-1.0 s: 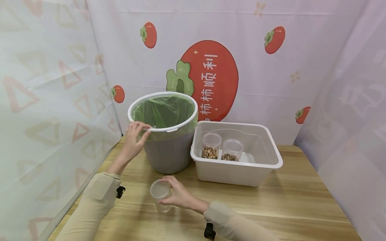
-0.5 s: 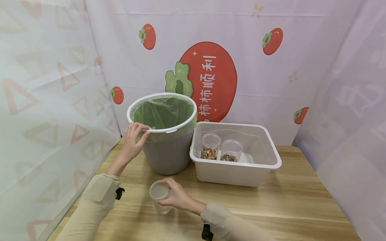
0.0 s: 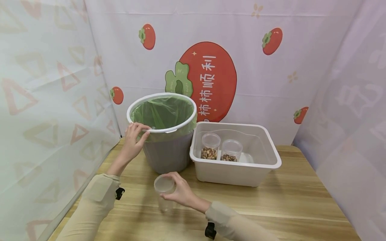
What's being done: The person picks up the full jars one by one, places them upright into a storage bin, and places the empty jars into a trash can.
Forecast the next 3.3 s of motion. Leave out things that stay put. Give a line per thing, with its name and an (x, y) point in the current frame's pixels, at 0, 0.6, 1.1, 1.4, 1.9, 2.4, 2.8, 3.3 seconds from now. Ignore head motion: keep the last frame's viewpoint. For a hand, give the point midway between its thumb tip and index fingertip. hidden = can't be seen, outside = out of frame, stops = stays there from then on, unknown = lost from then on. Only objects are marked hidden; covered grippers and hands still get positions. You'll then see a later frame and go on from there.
empty clear plastic jar: (166, 192) (174, 169) (183, 143) (187, 131) (185, 112) (182, 105) (180, 105) (173, 126)
right hand: (161, 187) (173, 162) (186, 132) (192, 118) (194, 100) (189, 93) (183, 95) (182, 104)

